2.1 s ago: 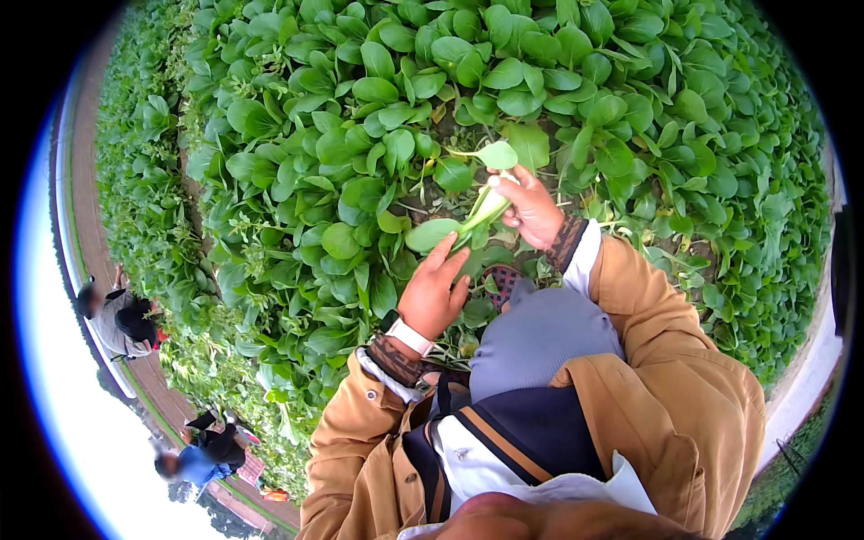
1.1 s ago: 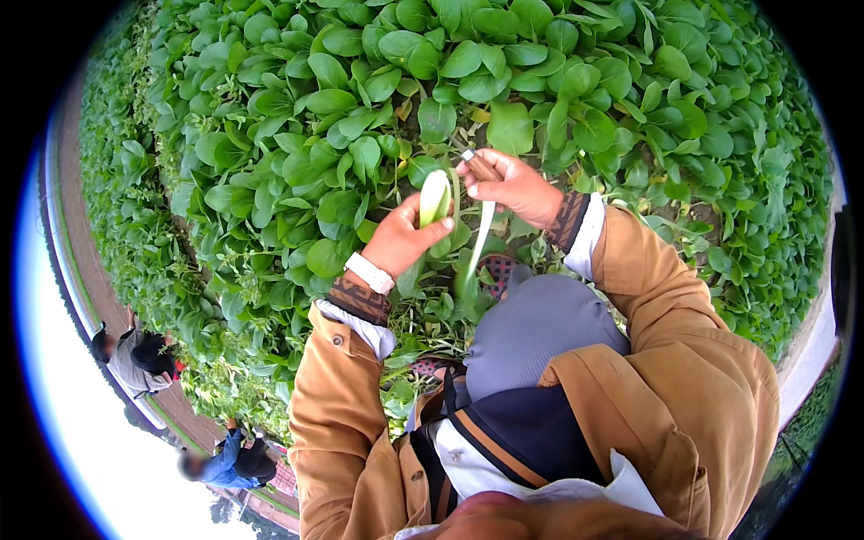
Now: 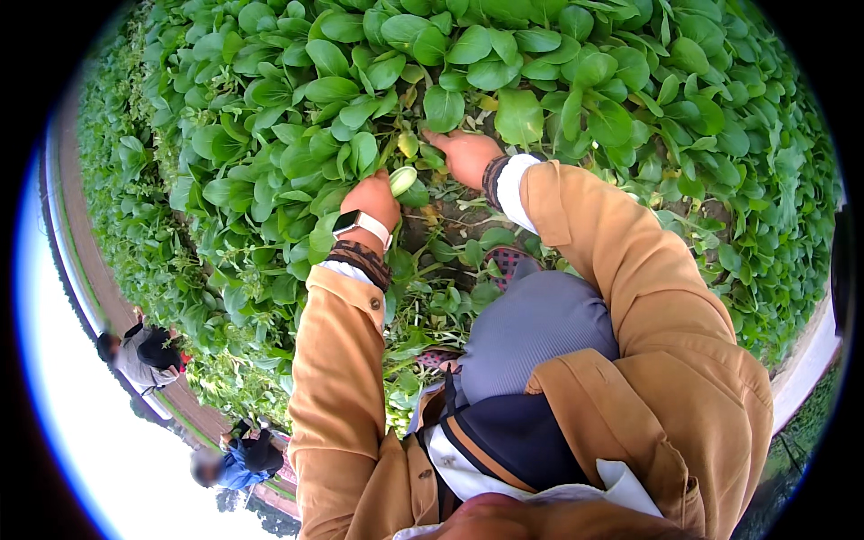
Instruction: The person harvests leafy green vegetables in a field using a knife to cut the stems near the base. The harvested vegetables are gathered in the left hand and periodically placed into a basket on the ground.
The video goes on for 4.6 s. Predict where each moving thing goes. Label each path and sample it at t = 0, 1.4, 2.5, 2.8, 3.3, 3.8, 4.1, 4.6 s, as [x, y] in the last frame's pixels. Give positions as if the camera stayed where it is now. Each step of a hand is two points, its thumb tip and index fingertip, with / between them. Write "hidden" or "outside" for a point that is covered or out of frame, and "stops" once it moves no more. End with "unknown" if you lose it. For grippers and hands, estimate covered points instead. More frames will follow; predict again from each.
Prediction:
small knife with wooden handle: hidden [426, 161] [421, 149] [425, 132] [456, 137] [475, 168] [450, 177] [466, 154]
bunch of bok choy: [401, 181] [451, 297] [448, 272] [442, 268] [428, 188] [444, 229] [405, 222] [400, 234]
small thin bok choy plant: hidden [397, 194] [416, 186] [424, 190] [448, 167] [469, 200] [439, 202] [461, 187]
left hand: [385, 199]/[382, 181] [448, 311]/[447, 267] [450, 285]/[447, 252] [447, 276]/[441, 248] [439, 199]/[425, 171] [450, 238]/[434, 209] [432, 223]/[405, 213] [422, 240]/[399, 223]
right hand: [453, 157]/[429, 132] [445, 176]/[437, 161] [444, 158]/[445, 145] [442, 159]/[446, 146] [452, 151]/[456, 151] [477, 203]/[481, 196] [458, 214]/[464, 202] [472, 196]/[469, 180]

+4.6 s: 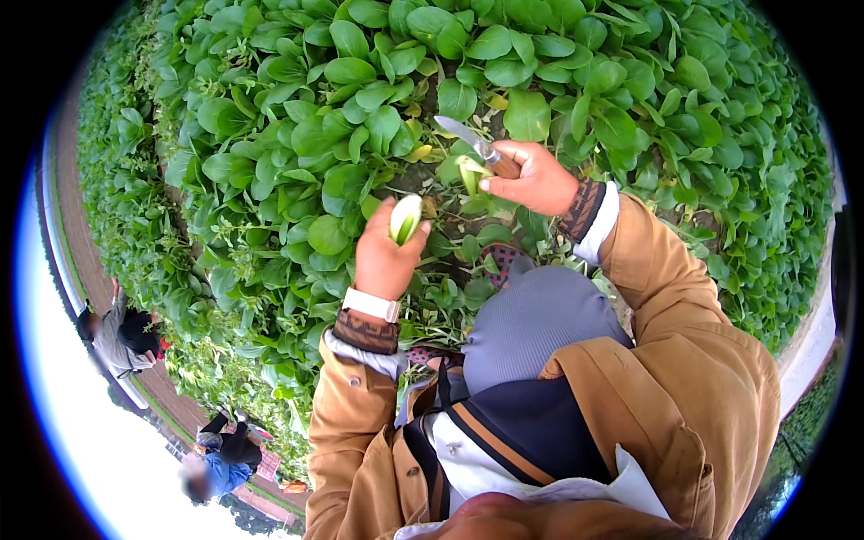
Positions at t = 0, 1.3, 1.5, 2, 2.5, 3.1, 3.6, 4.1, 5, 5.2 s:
small knife with wooden handle: [479, 146] [445, 126] [435, 121] [423, 120] [435, 101] [433, 102] [436, 100] [432, 128] [471, 152] [485, 134]
bunch of bok choy: [405, 220] [383, 148] [383, 147] [375, 139] [358, 104] [374, 127] [357, 252] [369, 264] [417, 256] [438, 231]
left hand: [427, 227]/[405, 210] [361, 146]/[362, 137] [360, 151]/[361, 134] [363, 153]/[360, 128] [337, 105]/[341, 98] [350, 130]/[352, 123] [384, 246]/[362, 230] [401, 262]/[356, 228] [413, 281]/[401, 227] [416, 244]/[410, 211]
right hand: [483, 186]/[479, 171] [445, 138]/[438, 117] [440, 136]/[433, 116] [427, 141]/[420, 113] [443, 116]/[435, 97] [442, 121]/[433, 112] [484, 118]/[419, 116] [435, 160]/[425, 155] [485, 182]/[493, 173] [497, 160]/[494, 132]

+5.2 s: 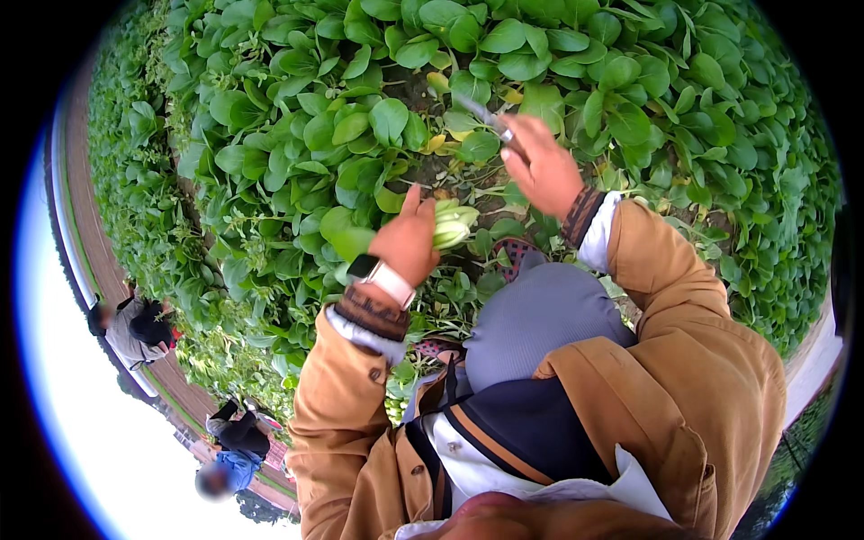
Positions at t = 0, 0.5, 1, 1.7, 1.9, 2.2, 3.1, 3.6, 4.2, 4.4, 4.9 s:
small knife with wooden handle: [497, 127] [445, 163] [426, 166] [402, 154] [412, 158] [415, 163] [424, 179] [405, 133] [374, 145] [394, 131] [393, 143]
bunch of bok choy: [450, 224] [410, 205] [379, 191] [373, 193] [369, 193] [360, 193] [346, 210] [375, 235] [357, 220] [350, 223] [341, 230]
left hand: [428, 237]/[422, 204] [370, 198]/[392, 162] [367, 213]/[355, 171] [368, 213]/[355, 182] [370, 209]/[354, 190] [369, 207]/[355, 201] [345, 242]/[337, 220] [380, 278]/[380, 237] [395, 232]/[366, 200] [377, 241]/[362, 206] [360, 251]/[355, 218]
right hand: [509, 154]/[507, 125] [447, 174]/[442, 152] [432, 178]/[422, 157] [413, 165]/[405, 149] [422, 167]/[409, 150] [424, 174]/[410, 155] [436, 186]/[430, 183] [406, 185]/[384, 154] [364, 183]/[364, 179] [380, 171]/[379, 168] [402, 197]/[399, 181]

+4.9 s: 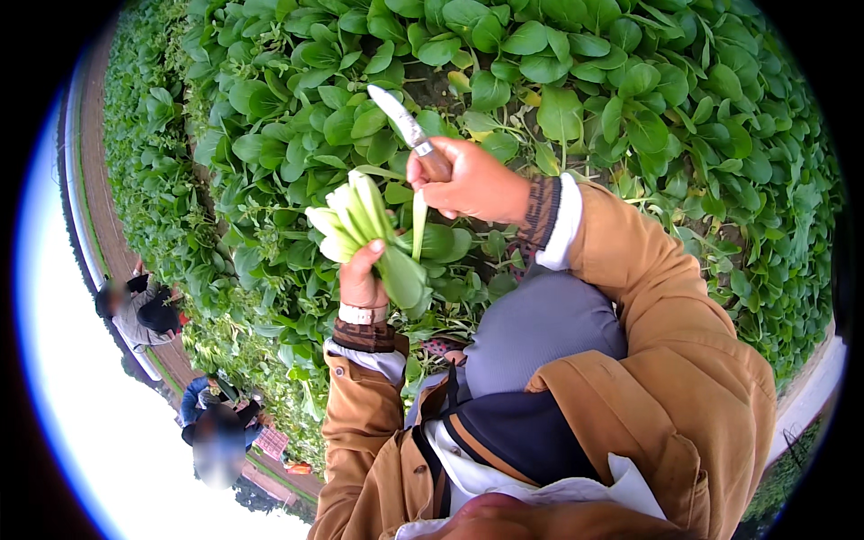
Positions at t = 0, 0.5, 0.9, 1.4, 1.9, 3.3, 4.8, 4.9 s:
small knife with wooden handle: [414, 139] [431, 152] [463, 117] hidden hidden [340, 179] [317, 425] [319, 429]
bunch of bok choy: [358, 223] [399, 238] [428, 140] [397, 165] [398, 172] [334, 357] [395, 408] [395, 408]
left hand: [376, 244]/[372, 211] [405, 281]/[420, 228] [402, 172]/[398, 107] [371, 184]/[369, 156] [373, 190]/[375, 163] [360, 383]/[306, 354] [429, 410]/[399, 423] [427, 406]/[397, 420]
right hand: [421, 192]/[418, 177] [444, 193]/[430, 184] [476, 134]/[469, 117] [460, 123]/[427, 99] [463, 132]/[435, 108] [359, 225]/[326, 201] [337, 429]/[330, 414] [337, 435]/[330, 415]

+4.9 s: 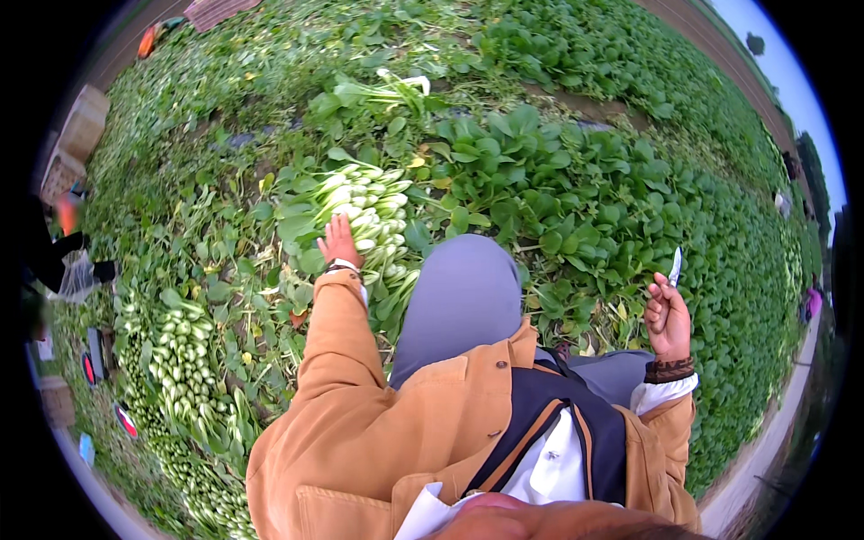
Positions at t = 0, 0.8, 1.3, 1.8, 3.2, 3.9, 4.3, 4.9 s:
small knife with wooden handle: [672, 277] [657, 317] [622, 294] [623, 284] [667, 305] [651, 302] [637, 315] [600, 311]
bunch of bok choy: hidden hidden [642, 263] [622, 257] [647, 312] [634, 301] [623, 319] [605, 305]
left hand: [363, 257]/[342, 213] [588, 245]/[604, 228] [632, 273]/[630, 274] [609, 252]/[608, 250] [637, 320]/[654, 299] [621, 303]/[625, 292] [611, 324]/[612, 312] [595, 295]/[599, 292]
right hand: [667, 286]/[659, 275] [647, 323]/[648, 316] [617, 301]/[618, 296] [621, 289]/[624, 281] [653, 313]/[653, 306] [648, 310]/[642, 300] [632, 323]/[626, 320] [597, 324]/[601, 311]

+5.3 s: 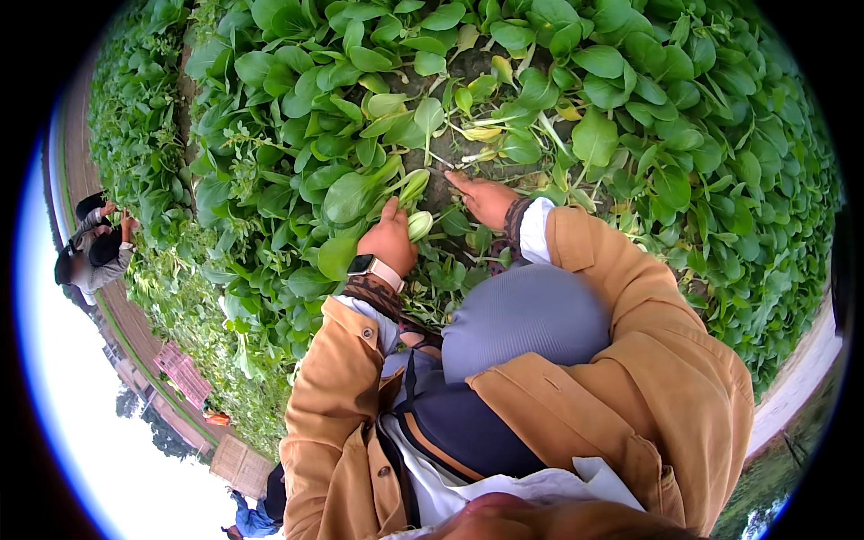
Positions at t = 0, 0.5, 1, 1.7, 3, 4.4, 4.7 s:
small knife with wooden handle: [451, 170] [480, 136] [464, 132] [418, 168] [423, 157] [387, 133] hidden
bunch of bok choy: [419, 225] [454, 257] [464, 212] [391, 217] [369, 181] [337, 166] [332, 165]
left hand: [408, 246]/[399, 212] [445, 277]/[446, 230] [482, 229]/[449, 163] [380, 239]/[375, 205] [384, 207]/[360, 159] [323, 188]/[327, 151] [331, 190]/[324, 166]
right hand: [467, 199]/[448, 173] [488, 155]/[472, 150] [470, 174]/[460, 152] [434, 184]/[417, 160] [438, 174]/[433, 159] [391, 144]/[383, 120] [391, 147]/[375, 127]

